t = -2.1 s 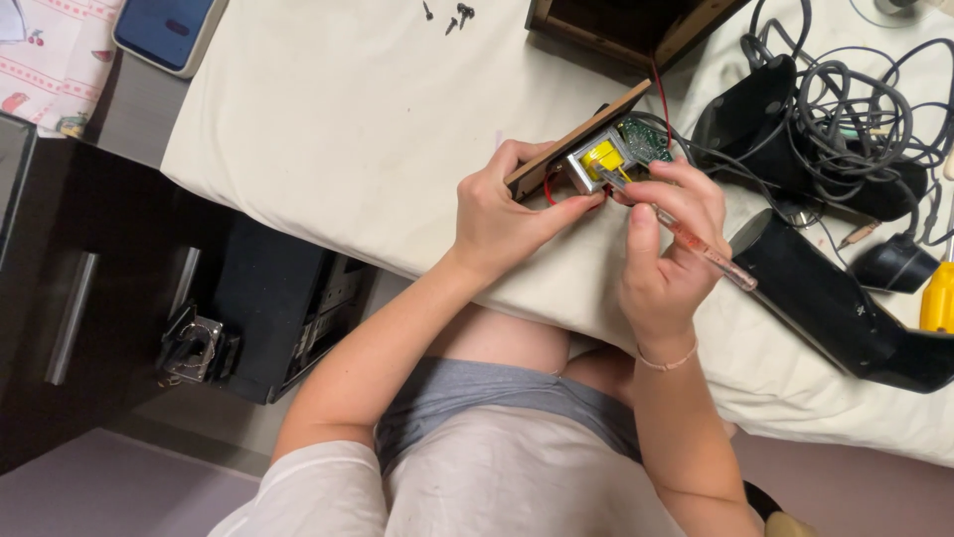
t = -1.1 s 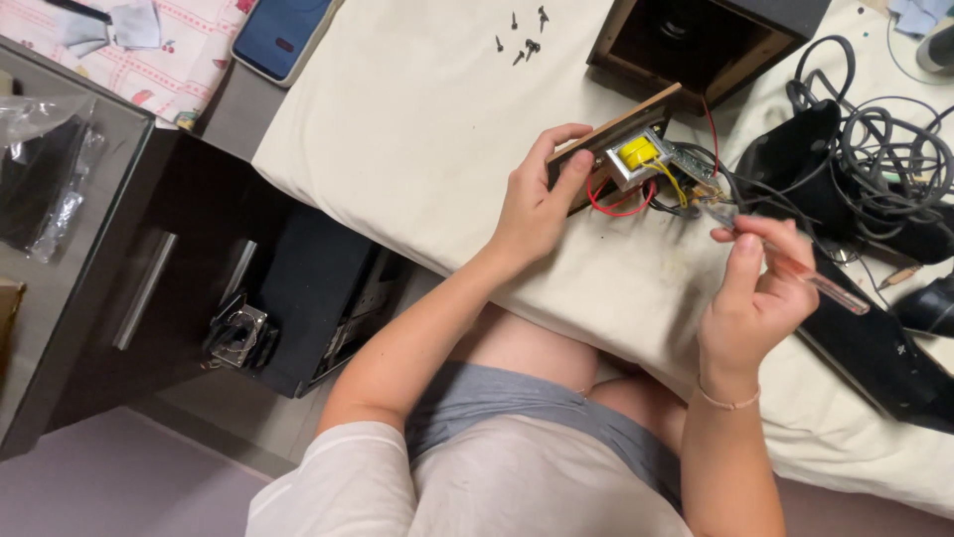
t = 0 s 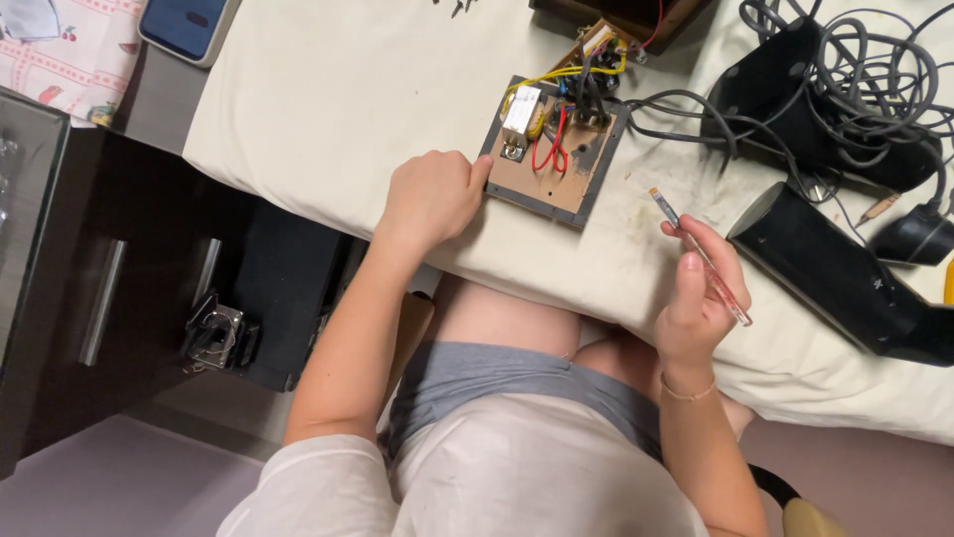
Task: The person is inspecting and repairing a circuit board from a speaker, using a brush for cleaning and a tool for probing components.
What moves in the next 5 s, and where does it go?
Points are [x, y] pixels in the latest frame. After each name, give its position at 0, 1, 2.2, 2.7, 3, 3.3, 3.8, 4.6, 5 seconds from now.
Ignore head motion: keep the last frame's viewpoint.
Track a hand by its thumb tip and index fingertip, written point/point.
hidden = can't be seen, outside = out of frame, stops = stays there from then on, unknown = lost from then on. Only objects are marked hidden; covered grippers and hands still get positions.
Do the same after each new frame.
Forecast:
small brush with clear pink handle: [701, 257] [624, 161] [596, 173] [623, 186] [617, 179] [611, 173] [613, 186] [617, 188] [640, 182]
left hand: [486, 152]/[465, 200] [534, 149]/[523, 99] [511, 128]/[527, 92] [520, 130]/[528, 93] [520, 129]/[528, 93] [522, 128]/[528, 92] [521, 132]/[527, 93] [523, 136]/[521, 97] [525, 141]/[523, 95]
right hand: [691, 252]/[688, 220] [605, 146]/[594, 134] [586, 164]/[572, 151] [605, 165]/[592, 159] [607, 161]/[593, 155] [601, 153]/[588, 137] [608, 168]/[592, 156] [608, 168]/[595, 161] [634, 176]/[622, 168]

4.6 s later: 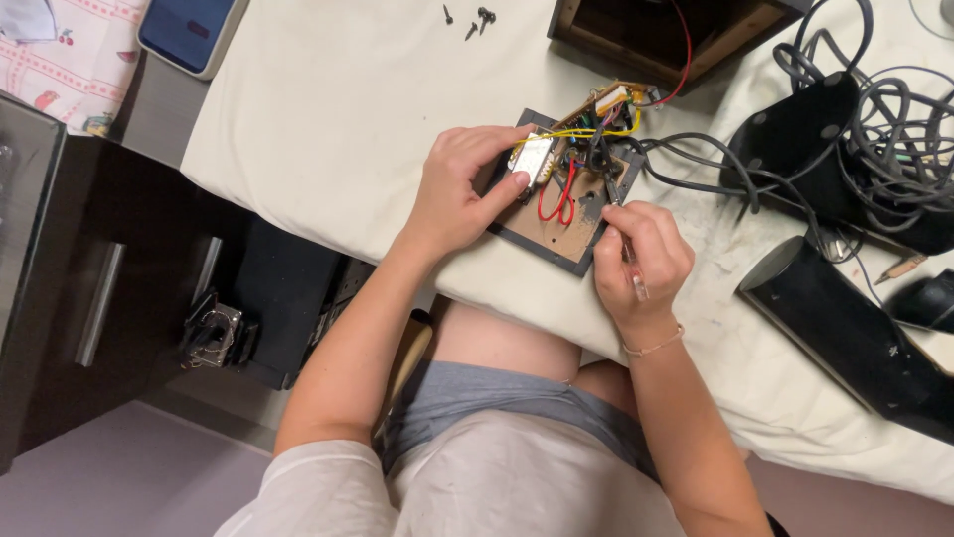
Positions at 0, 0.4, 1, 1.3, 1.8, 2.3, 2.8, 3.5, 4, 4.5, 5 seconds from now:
speaker back panel with transformer and circuit board: [563, 185] [563, 186] [564, 193] [567, 209] stops
small brush with clear pink handle: [625, 242] [650, 236] [696, 267] [741, 293] [652, 277] [621, 273] [623, 273] [627, 266] [633, 270] [626, 271] [644, 270]
left hand: [530, 180]/[531, 137] [532, 185]/[533, 134] [547, 206]/[496, 108] [569, 241]/[541, 152] [575, 251]/[552, 146] [572, 254]/[563, 159] [572, 257]/[563, 159] [571, 261]/[562, 162] [569, 258]/[559, 160] [574, 256]/[559, 158] [578, 257]/[560, 161]
right hand: [617, 219]/[604, 211] [643, 229]/[632, 219] [682, 255]/[674, 241] [742, 307]/[759, 270] [645, 269]/[632, 257] [608, 260]/[593, 256] [611, 258]/[593, 256] [619, 253]/[602, 249] [622, 259]/[607, 252] [619, 254]/[599, 253] [632, 241]/[625, 250]

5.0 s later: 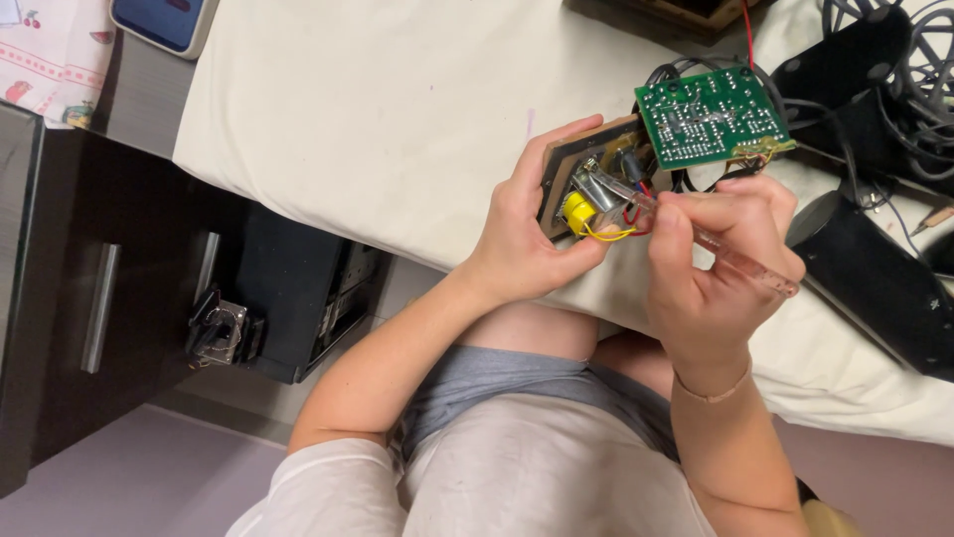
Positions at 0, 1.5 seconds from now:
right hand: [678, 204]/[669, 215] [685, 205]/[654, 192]

